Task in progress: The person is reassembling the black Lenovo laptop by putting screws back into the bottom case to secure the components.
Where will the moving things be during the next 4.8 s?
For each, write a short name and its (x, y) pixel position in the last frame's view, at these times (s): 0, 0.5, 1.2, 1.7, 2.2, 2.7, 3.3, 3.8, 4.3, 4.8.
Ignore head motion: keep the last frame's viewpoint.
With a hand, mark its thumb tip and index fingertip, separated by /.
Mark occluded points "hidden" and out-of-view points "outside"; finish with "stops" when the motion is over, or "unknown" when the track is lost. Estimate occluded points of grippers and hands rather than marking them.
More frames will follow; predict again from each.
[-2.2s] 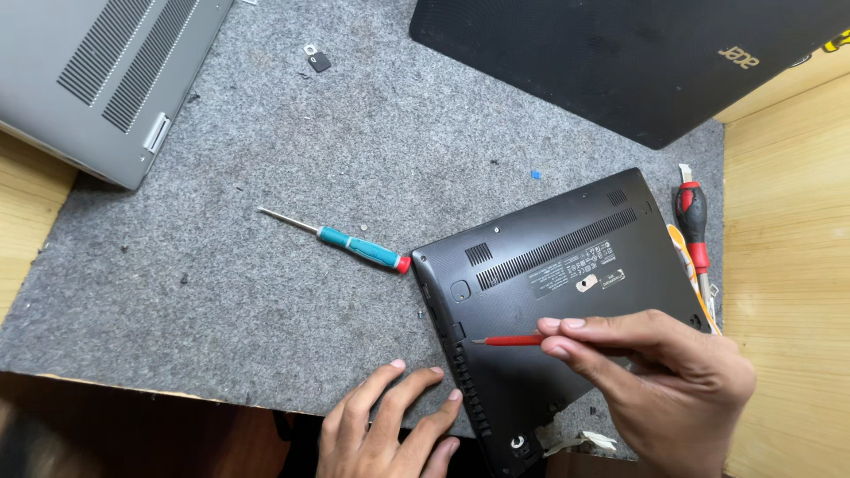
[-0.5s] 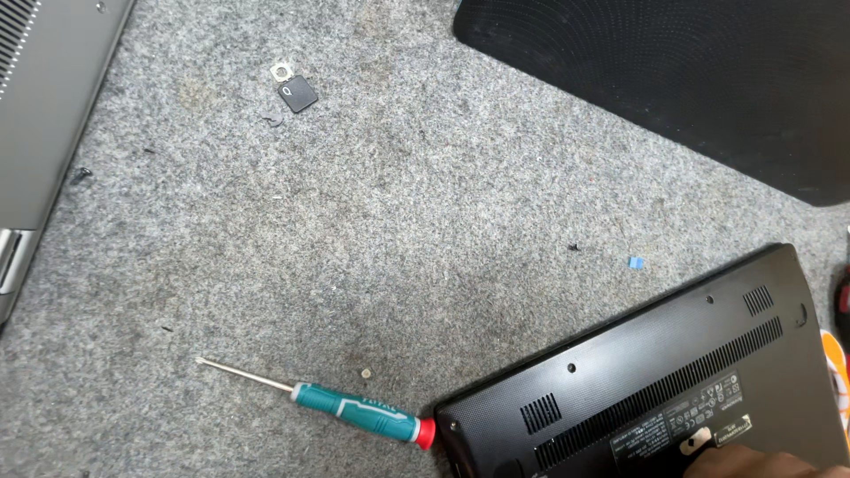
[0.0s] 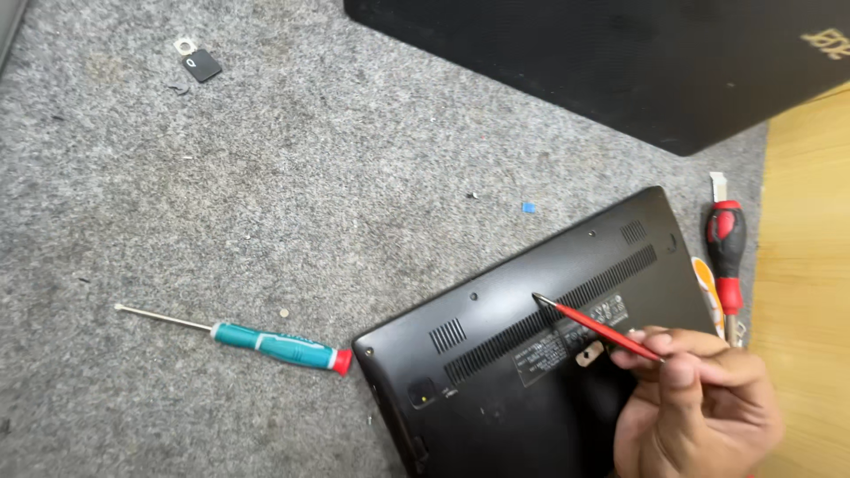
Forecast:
black Lenovo laptop: (538, 352) (538, 352) (538, 352) (538, 352) (538, 352) (538, 352) (538, 352) (538, 352) (538, 352) (517, 363)
thin red screwdriver shaft: (600, 329) hidden hidden hidden hidden hidden hidden (651, 437) (473, 392) hidden
large red and black screwdriver: (726, 272) (726, 272) (726, 272) (726, 272) (726, 272) (726, 272) (726, 272) (724, 201) (834, 197) (636, 235)
right hand: (685, 364)/(691, 373) (570, 298)/(616, 310) (535, 343)/(546, 318) (561, 342)/(555, 321) (560, 354)/(613, 288) (570, 356)/(632, 298) (573, 367)/(616, 301) (794, 237)/(820, 233) outside outside

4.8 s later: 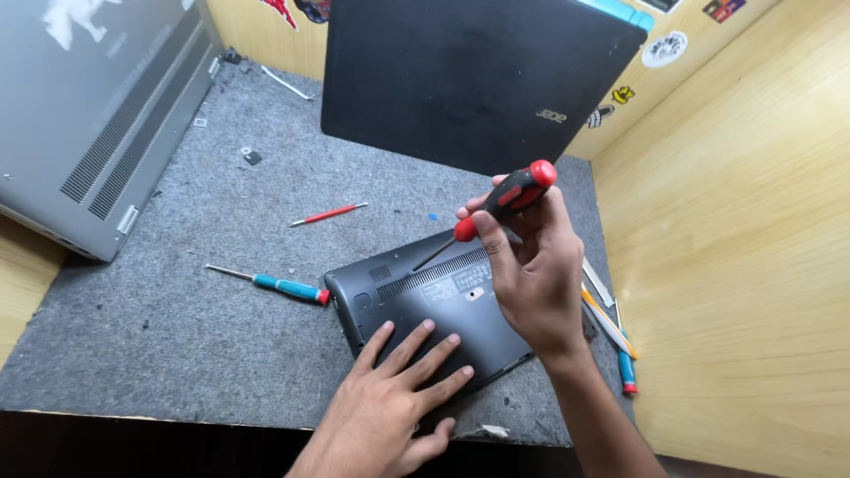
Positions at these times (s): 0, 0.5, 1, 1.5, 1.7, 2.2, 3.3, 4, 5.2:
large red and black screwdriver: (485, 216) (448, 197) (420, 155) (422, 155) (415, 161) (419, 164) (404, 172) (417, 163) (438, 168)
left hand: (450, 423)/(473, 371) (426, 421)/(453, 370) (408, 184)/(396, 110) (433, 174)/(439, 161) (431, 181)/(434, 155) (428, 190)/(422, 158) (421, 187)/(394, 194) (447, 174)/(443, 166) (430, 200)/(424, 203)
right hand: (484, 211)/(498, 188) (443, 196)/(457, 171) (411, 184)/(414, 158) (445, 123)/(439, 86) (409, 116)/(419, 104) (432, 123)/(421, 112) (401, 164)/(396, 110) (403, 154)/(428, 122) (381, 148)/(379, 109)

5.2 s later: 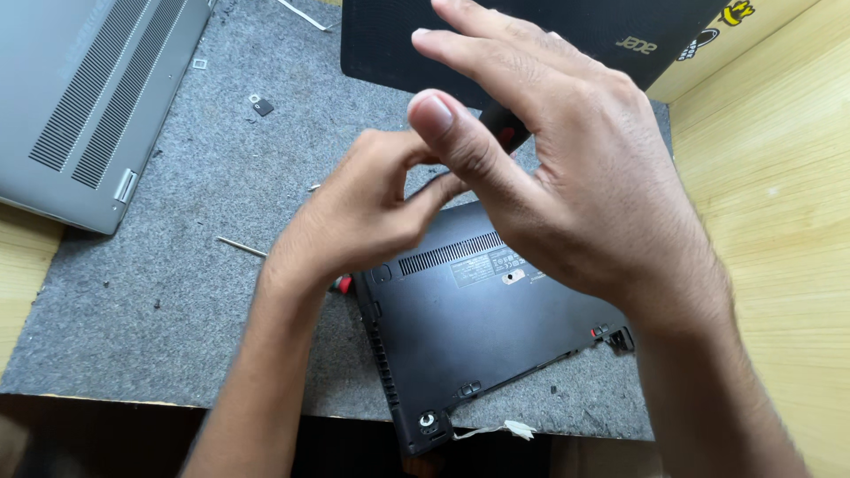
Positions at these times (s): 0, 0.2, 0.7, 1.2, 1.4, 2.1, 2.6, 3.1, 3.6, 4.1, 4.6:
black Lenovo laptop: (485, 308) (485, 308) (485, 308) (485, 308) (485, 308) (485, 308) (485, 308) (485, 308) (491, 311) (502, 310) (491, 296)
large red and black screwdriver: (498, 135) (486, 141) (464, 164) (443, 156) (451, 144) (485, 151) (498, 166) (371, 99) (361, 156) (378, 179) (378, 179)
left hand: (481, 174)/(472, 177) (494, 173)/(447, 147) (489, 192)/(480, 161) (506, 195)/(503, 124) (494, 156)/(475, 116) (516, 196)/(512, 165) (508, 186)/(508, 180) (427, 91)/(367, 111) (383, 166)/(360, 149) (442, 259)/(429, 199) (501, 392)/(504, 310)
right hand: (424, 113)/(417, 47) (425, 99)/(416, 54) (429, 105)/(398, 61) (455, 48)/(411, 40) (468, 73)/(452, 104) (445, 102)/(451, 82) (495, 107)/(426, 88) (529, 313)/(524, 249) (513, 396)/(506, 334) (511, 387)/(512, 339) (583, 340)/(575, 316)

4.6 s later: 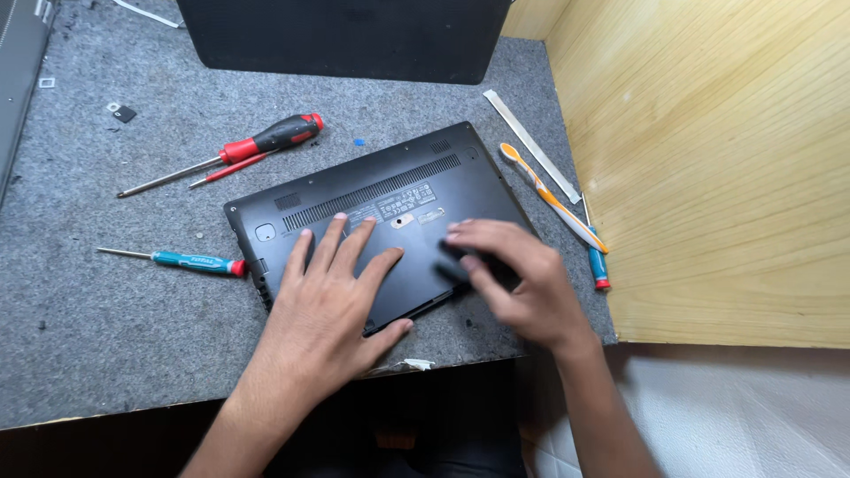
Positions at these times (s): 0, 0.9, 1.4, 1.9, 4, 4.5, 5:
black Lenovo laptop: (385, 246) (390, 251) (388, 251) (448, 292) (390, 200) (390, 203) (378, 205)
left hand: (411, 332)/(396, 254) (401, 203)/(352, 176) (404, 161)/(355, 163) (593, 283)/(568, 262) unknown
right hand: (464, 263)/(451, 241) (458, 256)/(516, 198) (474, 221)/(530, 199) (660, 231)/(578, 195) (517, 303)/(537, 267) (439, 353)/(440, 307) (380, 346)/(362, 281)

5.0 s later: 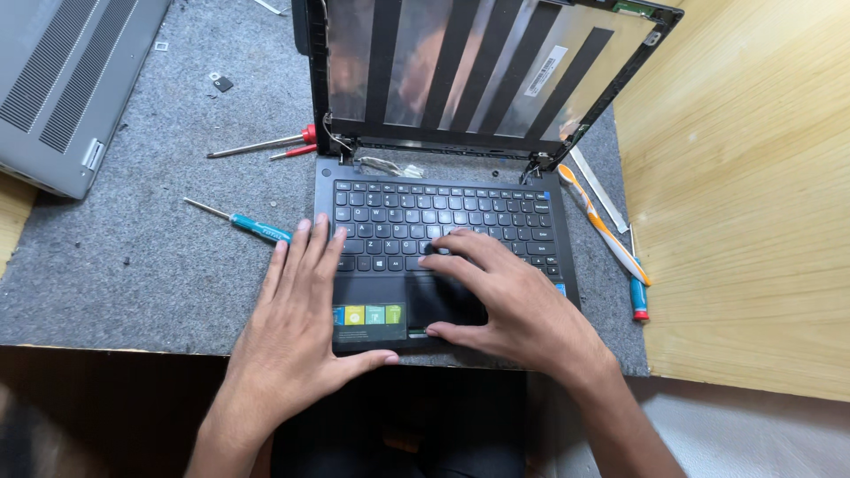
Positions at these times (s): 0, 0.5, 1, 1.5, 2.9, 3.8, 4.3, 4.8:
left hand: (399, 362)/(342, 232) (400, 357)/(343, 231) (399, 359)/(336, 227) (397, 358)/(325, 222) (399, 353)/(324, 214) (325, 71)/(313, 54) (334, 50)/(316, 88) (327, 69)/(342, 107)
right hand: (430, 330)/(424, 266) (461, 270)/(465, 257) (419, 180)/(452, 185) (424, 175)/(443, 181) (446, 174)/(450, 180) (540, 262)/(528, 261) (537, 263)/(525, 262) (619, 231)/(622, 207)

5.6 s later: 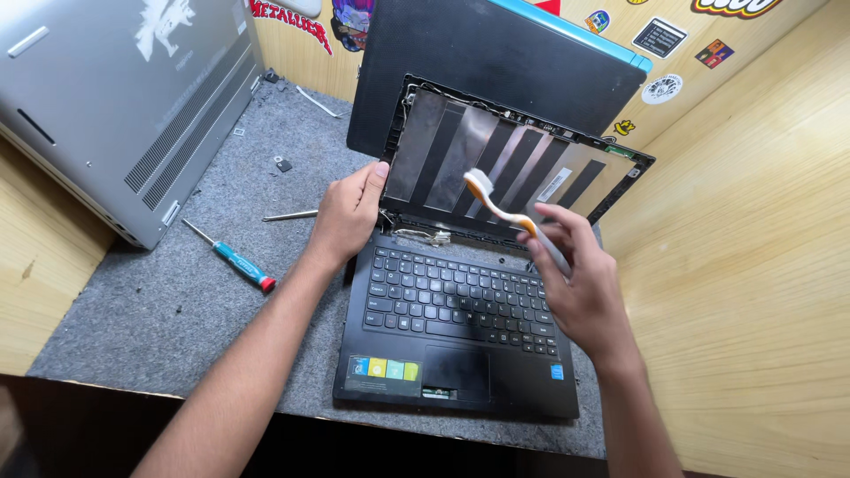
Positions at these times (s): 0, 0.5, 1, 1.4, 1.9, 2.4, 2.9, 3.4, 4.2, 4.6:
orange and white toothbrush: (521, 222) (531, 172) (493, 198) (481, 168) (437, 215) (451, 227) (504, 200) (503, 226) (490, 213) (524, 216)
right hand: (537, 244)/(538, 210) (535, 207)/(535, 194) (520, 227)/(522, 219) (512, 199)/(509, 190) (473, 228)/(466, 221) (486, 239)/(478, 227) (518, 227)/(521, 215) (519, 237)/(516, 223) (518, 220)/(517, 206) (543, 235)/(543, 223)

